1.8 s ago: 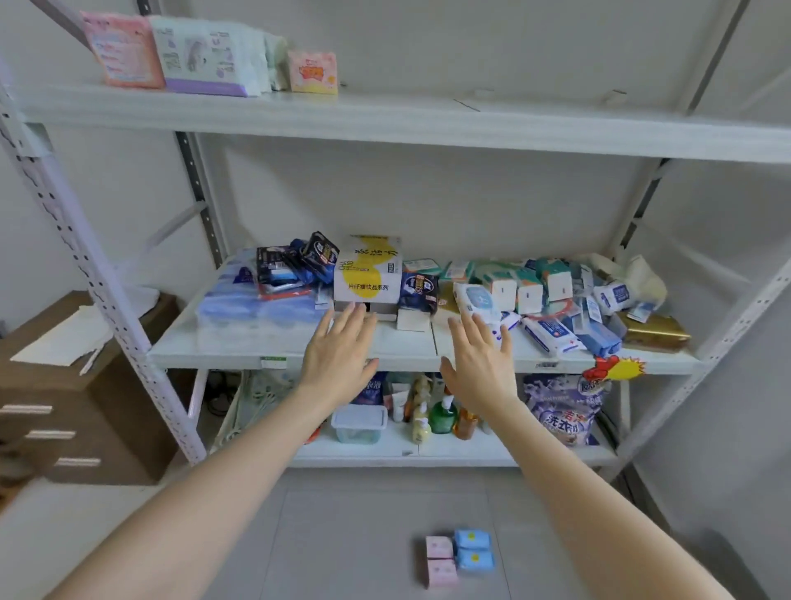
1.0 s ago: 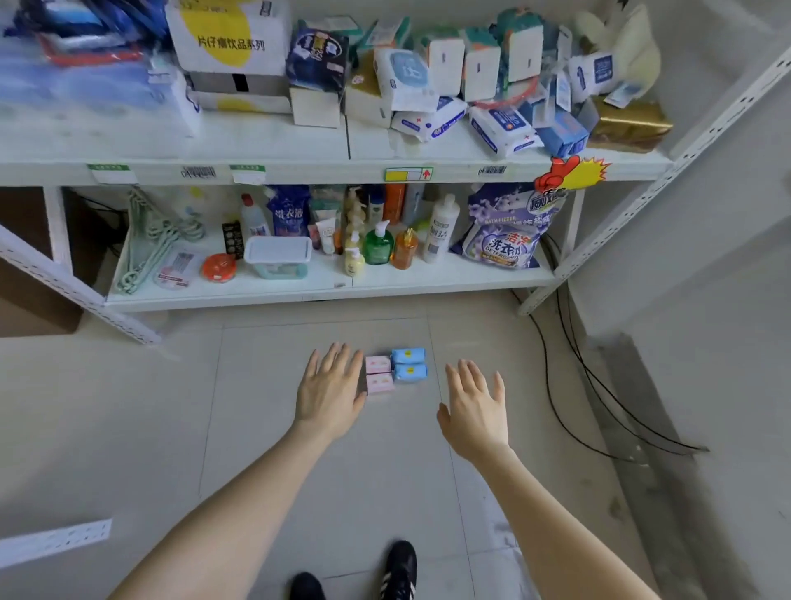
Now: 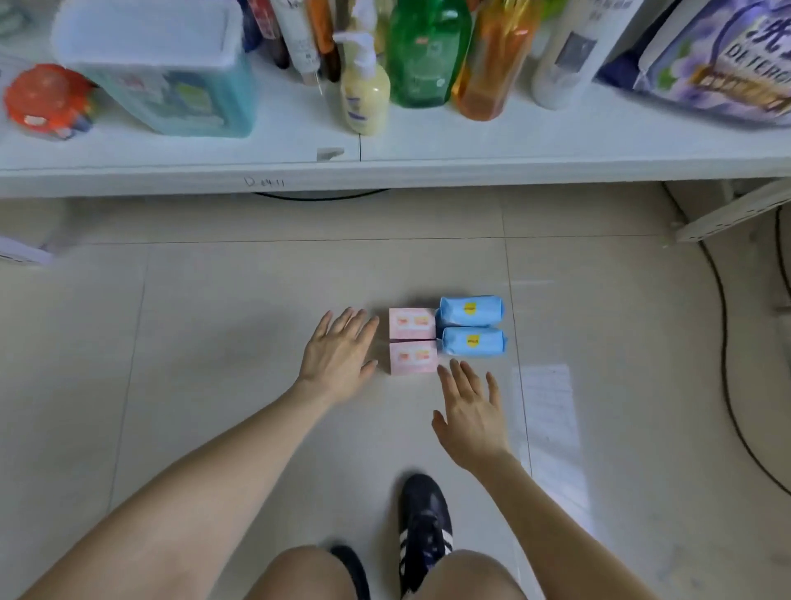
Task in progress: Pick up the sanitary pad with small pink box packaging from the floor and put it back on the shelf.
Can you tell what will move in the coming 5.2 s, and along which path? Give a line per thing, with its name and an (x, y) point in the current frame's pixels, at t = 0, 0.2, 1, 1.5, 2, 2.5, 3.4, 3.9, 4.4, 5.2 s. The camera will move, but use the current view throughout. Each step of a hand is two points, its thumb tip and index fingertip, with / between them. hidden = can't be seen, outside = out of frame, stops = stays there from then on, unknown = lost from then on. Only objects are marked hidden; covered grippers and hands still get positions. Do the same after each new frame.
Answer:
small pink sanitary pad box: (412, 323) (412, 323) (415, 321) (392, 326) (387, 308) hidden hidden hidden hidden hidden
small pink sanitary pad box: (413, 356) (413, 356) (406, 366) (408, 377) (426, 387) (549, 508) hidden hidden hidden hidden
left hand: (375, 354)/(372, 310) (381, 339)/(381, 301) (399, 330)/(404, 295) (374, 337)/(377, 305) (356, 327)/(358, 275) (176, 140)/outside unknown
right hand: (433, 403)/(443, 358) (425, 390)/(431, 349) (426, 396)/(423, 365) (431, 395)/(423, 364) (472, 413)/(446, 364) outside/(651, 366) unknown

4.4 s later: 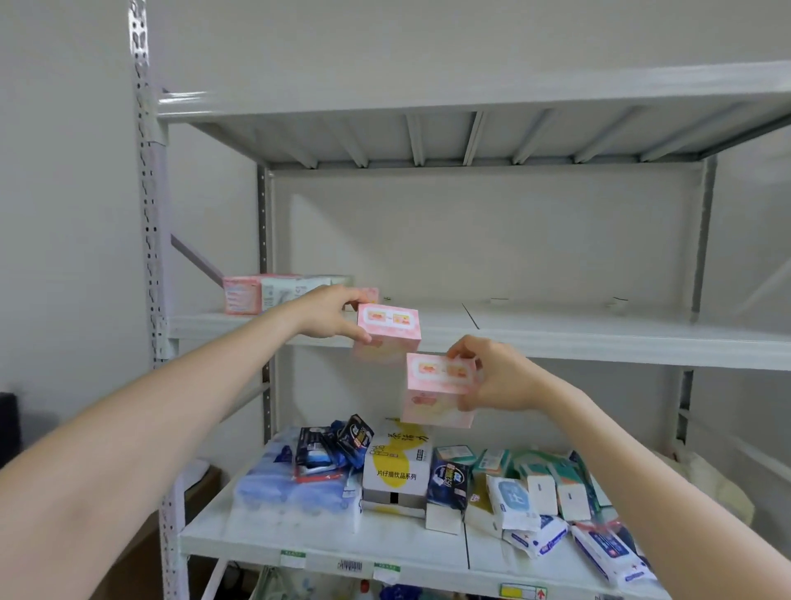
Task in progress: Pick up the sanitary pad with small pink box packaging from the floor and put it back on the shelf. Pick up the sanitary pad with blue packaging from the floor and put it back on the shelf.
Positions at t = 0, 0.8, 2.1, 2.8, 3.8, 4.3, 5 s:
small pink sanitary pad box: (387, 332) (354, 281) (342, 305) hidden hidden hidden hidden
small pink sanitary pad box: (440, 388) (379, 303) (361, 304) (353, 304) stops
left hand: (370, 337)/(375, 300) (346, 280)/(348, 266) (347, 302)/(349, 294) (337, 300)/(347, 287) (344, 294)/(351, 271) (365, 341)/(362, 307) (429, 545)/(426, 483)
right hand: (459, 401)/(447, 355) (394, 312)/(390, 284) (371, 305)/(376, 288) (361, 308)/(369, 291) (374, 297)/(387, 277) (405, 342)/(415, 318) (495, 560)/(499, 504)

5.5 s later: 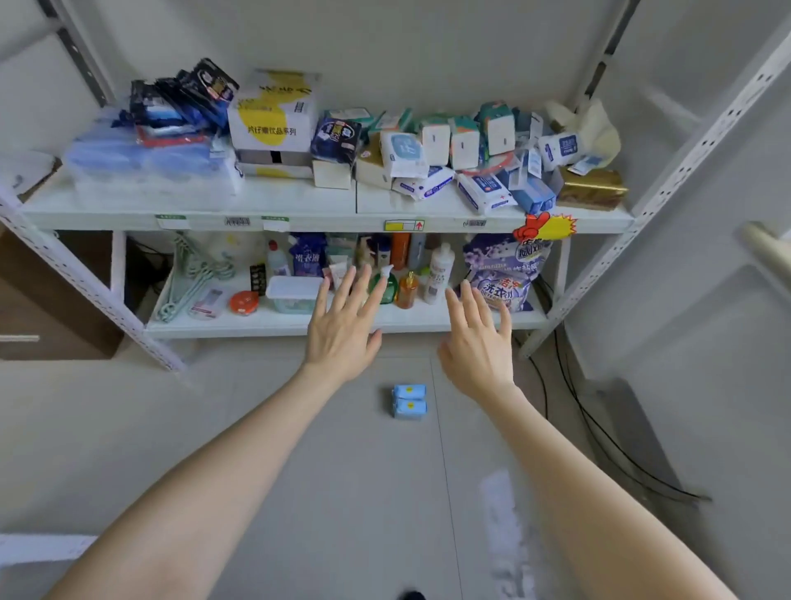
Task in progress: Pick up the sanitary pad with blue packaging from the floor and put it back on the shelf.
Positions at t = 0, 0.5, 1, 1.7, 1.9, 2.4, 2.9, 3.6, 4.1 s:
blue sanitary pad pack: (409, 391) (409, 391) (409, 391) (409, 391) (409, 391) (409, 390) (400, 379) (404, 310) (397, 215)
blue sanitary pad pack: (409, 408) (409, 408) (409, 408) (409, 408) (409, 408) (411, 411) (412, 408) (425, 353) (423, 279)
left hand: (380, 328)/(381, 275) (415, 378)/(415, 338) (401, 376)/(404, 348) (401, 390)/(402, 370) (402, 394)/(406, 375) (399, 392)/(399, 383) (392, 384)/(387, 375) (393, 317)/(384, 304) (376, 225)/(365, 202)
right hand: (445, 338)/(452, 288) (472, 400)/(475, 360) (441, 398)/(443, 372) (418, 416)/(422, 394) (415, 420)/(418, 401) (420, 419)/(420, 410) (426, 413)/(422, 403) (441, 358)/(436, 343) (444, 283)/(442, 257)

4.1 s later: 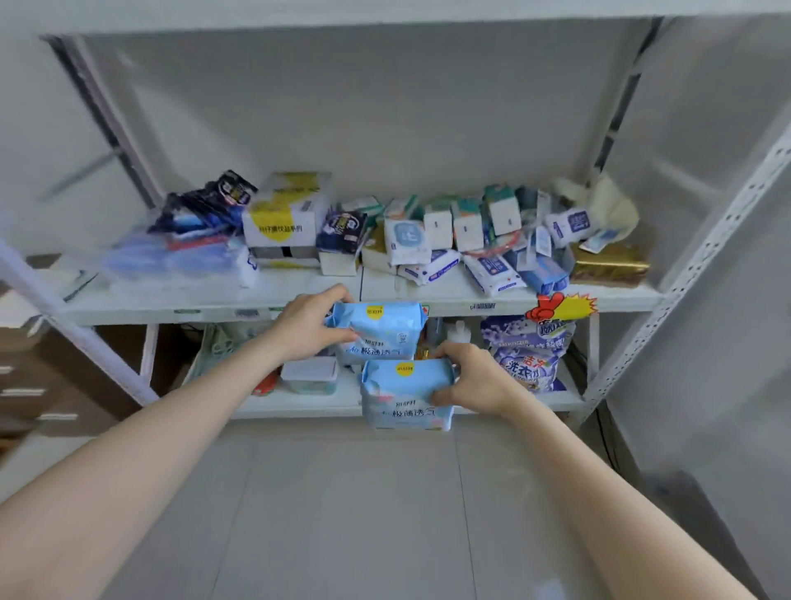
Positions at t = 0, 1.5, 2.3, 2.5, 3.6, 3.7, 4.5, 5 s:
blue sanitary pad pack: (377, 329) outside outside outside outside outside outside outside
blue sanitary pad pack: (408, 393) outside outside outside outside outside outside outside
left hand: (358, 337)/(347, 315) outside outside outside outside outside outside outside
right hand: (429, 398)/(429, 367) outside outside outside outside outside outside outside

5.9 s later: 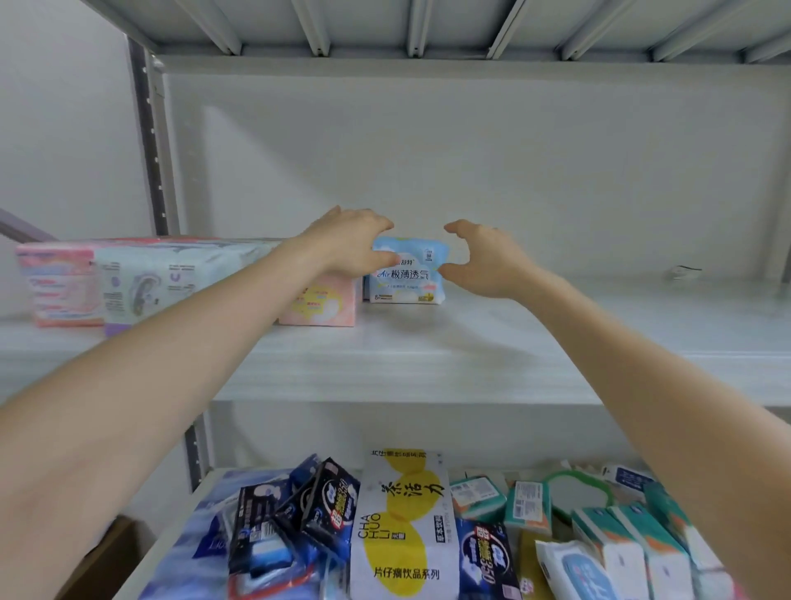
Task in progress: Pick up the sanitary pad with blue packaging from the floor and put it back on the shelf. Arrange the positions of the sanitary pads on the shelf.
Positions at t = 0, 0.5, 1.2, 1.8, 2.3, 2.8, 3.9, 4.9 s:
large pink sanitary pad pack: (59, 286) (59, 286) (59, 286) (59, 286) (59, 286) (59, 286) (96, 280) (85, 279)
left hand: (398, 253)/(390, 220) (358, 384)/(354, 311) outside/(176, 590) outside outside (30, 316)/(23, 226) (87, 321)/(90, 268) (112, 343)/(111, 253)
right hand: (442, 264)/(448, 221) (448, 380)/(466, 316) outside/(355, 556) (12, 583)/(63, 437) (4, 323)/(40, 236) (59, 259)/(87, 186) (90, 265)/(130, 224) (187, 286)/(255, 242)

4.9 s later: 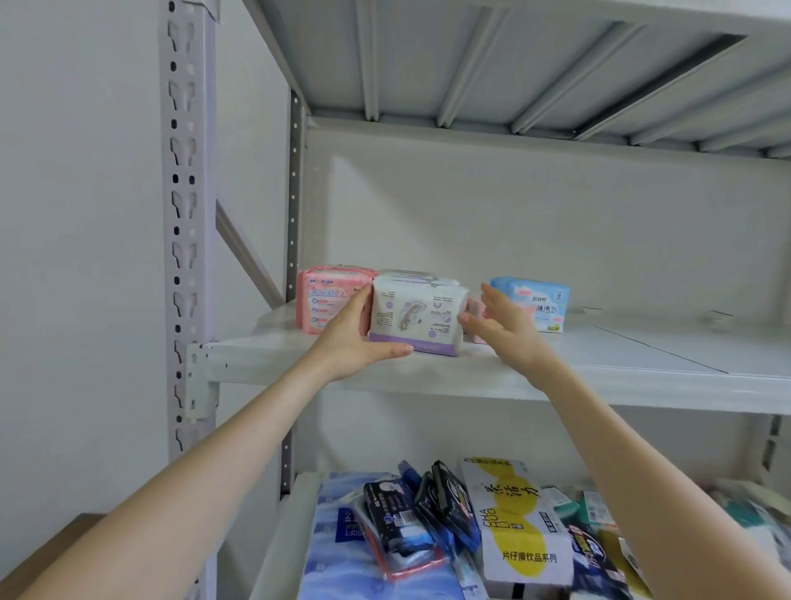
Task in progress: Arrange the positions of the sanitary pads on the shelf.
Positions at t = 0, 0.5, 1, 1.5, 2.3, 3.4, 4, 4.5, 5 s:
small pink sanitary pad box: (477, 317) (477, 317) (477, 317) (477, 317) (477, 317) (507, 323) (489, 323) stops
white and purple sanitary pad pack: (417, 315) (418, 314) (420, 315) (419, 313) (424, 314) (436, 312) stops
left hand: (408, 351)/(386, 286) (410, 342)/(383, 280) (413, 339)/(385, 279) (411, 331)/(396, 288) (416, 331)/(394, 290) (546, 331)/(508, 297) (529, 319)/(509, 302) (521, 320)/(506, 301) (513, 314)/(499, 298)
right hand: (457, 314)/(479, 283) (453, 321)/(459, 290) (455, 322)/(459, 293) (448, 305)/(464, 271) (474, 295)/(480, 268) (567, 317)/(560, 297) (525, 330)/(516, 306) (520, 331)/(503, 309) (522, 339)/(506, 309)

